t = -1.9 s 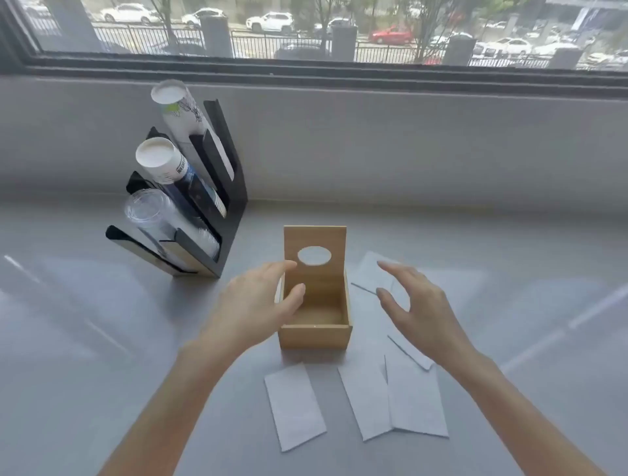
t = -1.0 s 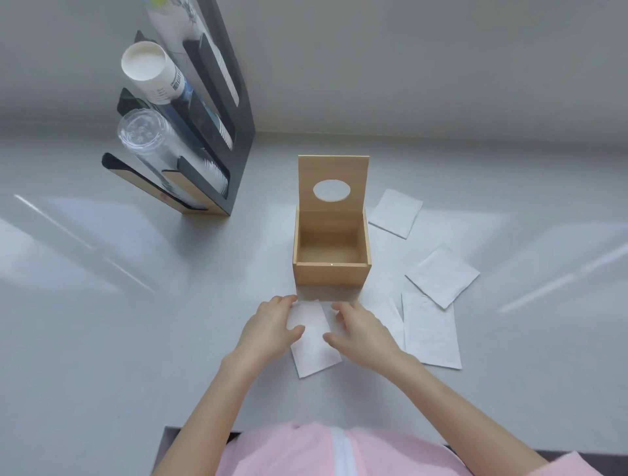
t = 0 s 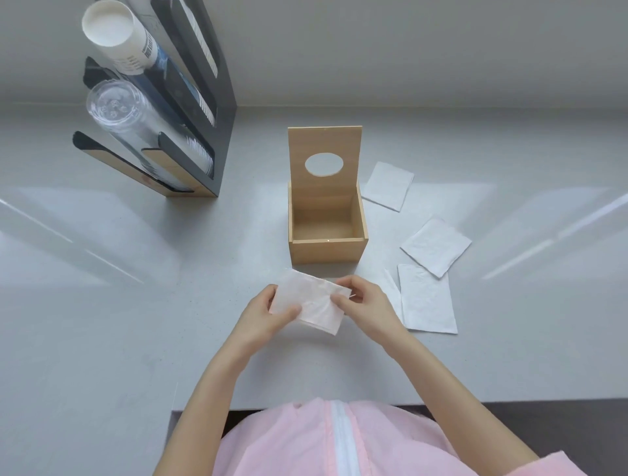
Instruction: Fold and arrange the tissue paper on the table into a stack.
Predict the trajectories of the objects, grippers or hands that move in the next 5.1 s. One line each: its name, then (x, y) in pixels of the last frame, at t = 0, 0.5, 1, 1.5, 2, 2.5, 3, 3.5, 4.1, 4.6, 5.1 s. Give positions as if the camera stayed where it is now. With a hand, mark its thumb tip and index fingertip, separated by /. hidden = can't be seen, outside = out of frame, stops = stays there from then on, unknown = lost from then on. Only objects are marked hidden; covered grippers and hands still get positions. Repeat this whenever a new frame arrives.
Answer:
white folded tissue: (389, 292) (389, 292) (390, 310) (383, 286) (376, 276) (364, 298) (379, 298) (415, 310) (427, 314) (421, 314) (415, 316)
white folded tissue: (428, 299) (428, 299) (428, 299) (428, 299) (428, 299) (428, 299) (428, 299) (449, 302) (479, 304) (502, 307) (490, 292)
left hand: (302, 302)/(299, 295) (295, 299)/(302, 287) (295, 293)/(303, 282) (295, 300)/(307, 289) (314, 293)/(328, 281) (317, 289)/(339, 286) (335, 299)/(346, 289) (353, 309)/(362, 297) (357, 313)/(368, 301) (347, 314)/(359, 302) (346, 313)/(360, 301)
right hand: (333, 294)/(328, 289) (373, 280)/(373, 268) (375, 283)/(369, 272) (371, 273)/(371, 276) (362, 267)/(349, 264) (358, 293)/(353, 292) (398, 283)/(392, 276) (416, 280)/(410, 261) (427, 280)/(414, 270) (432, 273)/(459, 281) (441, 273)/(432, 276)

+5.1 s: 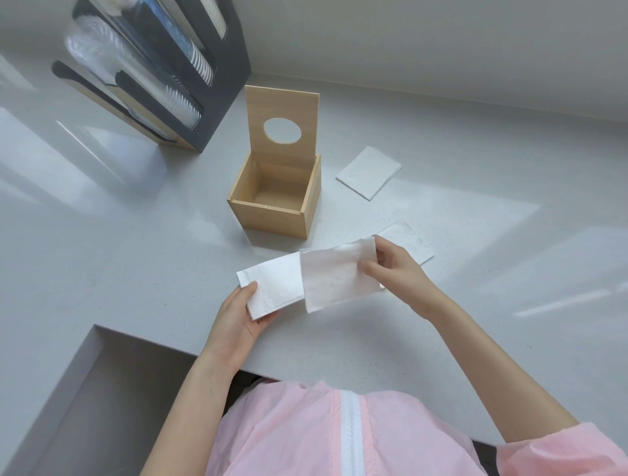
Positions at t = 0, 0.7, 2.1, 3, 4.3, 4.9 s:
white folded tissue: (341, 274) (310, 294) (310, 288) hidden hidden hidden
white folded tissue: (405, 243) (405, 243) (373, 258) (324, 281) (339, 255) (353, 248)
left hand: (259, 280)/(272, 271) (284, 272)/(312, 270) (291, 276)/(305, 267) (294, 270)/(321, 263) (322, 248)/(333, 238) (338, 240)/(348, 230)
right hand: (361, 262)/(353, 264) (328, 277)/(328, 277) (403, 249)/(399, 241) (339, 283)/(342, 281) (385, 186)/(384, 180) (377, 172)/(385, 162)

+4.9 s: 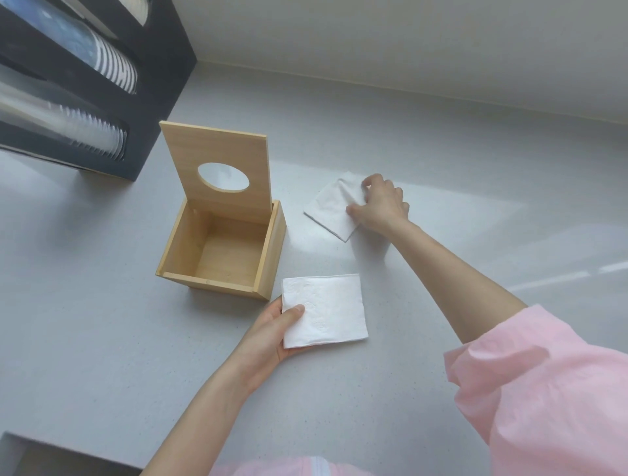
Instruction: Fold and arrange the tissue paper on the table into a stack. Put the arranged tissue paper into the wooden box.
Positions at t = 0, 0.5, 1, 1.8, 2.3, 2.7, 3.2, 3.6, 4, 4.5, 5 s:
white folded tissue: (325, 310) (326, 319) (307, 368) hidden hidden hidden hidden hidden hidden hidden hidden
white folded tissue: (336, 206) (348, 220) (325, 315) (302, 371) (268, 376) (227, 363) (192, 321) (210, 253) (224, 245) (236, 250) (229, 253)
left hand: (306, 307)/(318, 295) (306, 314)/(319, 303) (292, 342)/(312, 321) (279, 364)/(308, 353) (245, 375)/(259, 357) (200, 364)/(219, 347) (140, 302)/(155, 302) (161, 234)/(162, 233) (183, 224)/(189, 221) (203, 237)/(211, 223) (209, 242)/(209, 229)
right hand: (354, 205)/(364, 188) (364, 220)/(374, 203) (330, 338)/(327, 314) (300, 387)/(309, 365) (316, 368)/(312, 387) (240, 358)/(258, 333) (217, 312)/(217, 311) (240, 245)/(246, 243) (258, 241)/(255, 240) (263, 247)/(254, 252) (230, 234)/(244, 239)

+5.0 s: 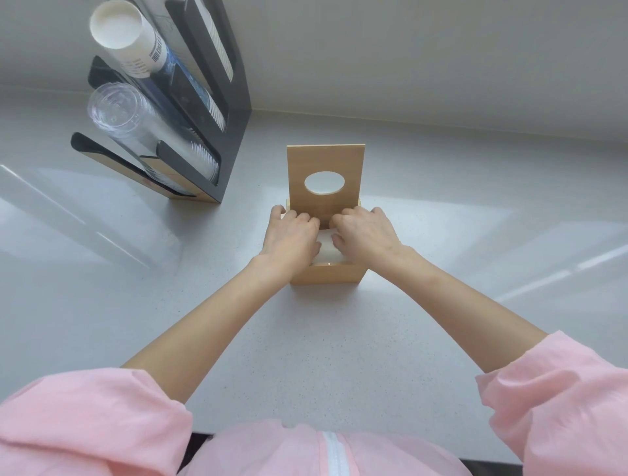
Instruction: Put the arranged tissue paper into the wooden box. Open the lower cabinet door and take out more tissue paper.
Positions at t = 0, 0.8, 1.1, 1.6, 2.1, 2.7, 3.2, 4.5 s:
white cabinet door: (316, 453) (316, 453) (316, 453) (316, 453) (316, 453) (316, 453) (316, 453) (335, 438)
left hand: (316, 236)/(309, 230) (314, 241)/(311, 255) (299, 269)/(302, 244) (277, 329)/(267, 284) (287, 416)/(264, 364) outside outside (324, 463)/(315, 430)
right hand: (338, 227)/(342, 233) (340, 252)/(339, 259) (334, 272)/(337, 241) (321, 331)/(335, 286) (345, 413)/(349, 357) outside outside outside/(353, 441)

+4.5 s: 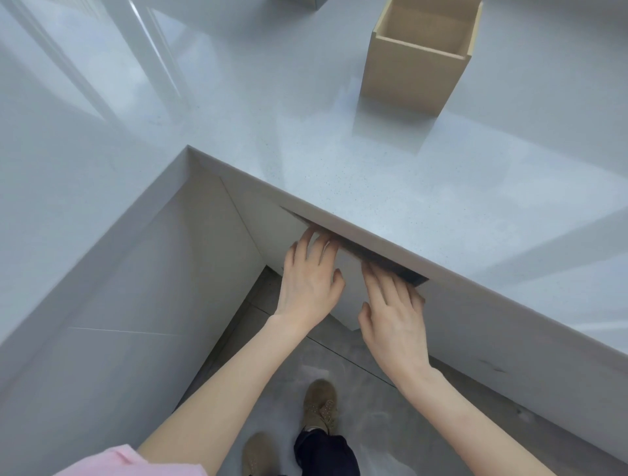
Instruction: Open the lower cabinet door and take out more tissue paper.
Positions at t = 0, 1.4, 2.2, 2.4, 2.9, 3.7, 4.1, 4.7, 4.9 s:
white cabinet door: (345, 280) (220, 285) (215, 298) stops
left hand: (331, 271)/(334, 241) (174, 343)/(182, 316) (266, 306)/(266, 263) (283, 289)/(277, 249) (303, 269)/(293, 238) (309, 251)/(303, 233) (309, 233)/(305, 221) (308, 235)/(305, 227) (308, 237)/(304, 235)
right hand: (374, 310)/(368, 266) (136, 442)/(156, 382) (278, 354)/(295, 310) (302, 322)/(316, 282) (315, 285)/(325, 251) (335, 253)/(346, 237) (326, 220)/(342, 220) (319, 227)/(331, 220) (320, 227)/(330, 219)

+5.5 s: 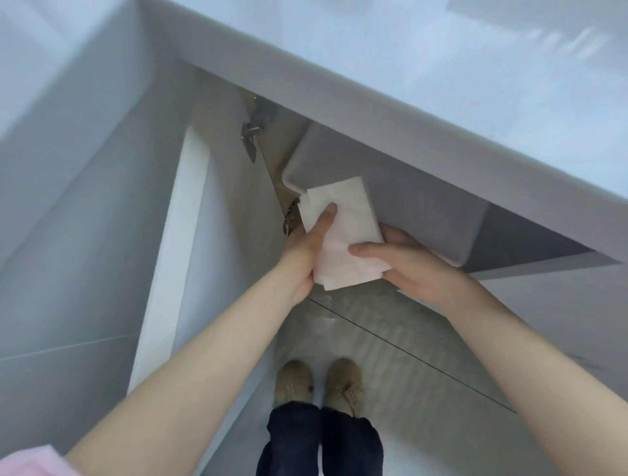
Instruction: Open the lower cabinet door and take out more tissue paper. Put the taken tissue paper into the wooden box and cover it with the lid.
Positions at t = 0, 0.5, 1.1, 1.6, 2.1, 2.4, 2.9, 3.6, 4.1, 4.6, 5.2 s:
stack of white tissues: (343, 233) (281, 294) hidden hidden hidden hidden hidden hidden hidden hidden hidden
left hand: (333, 207)/(334, 219) (320, 242)/(328, 231) unknown
right hand: (346, 251)/(335, 229) (324, 283)/(328, 256) unknown

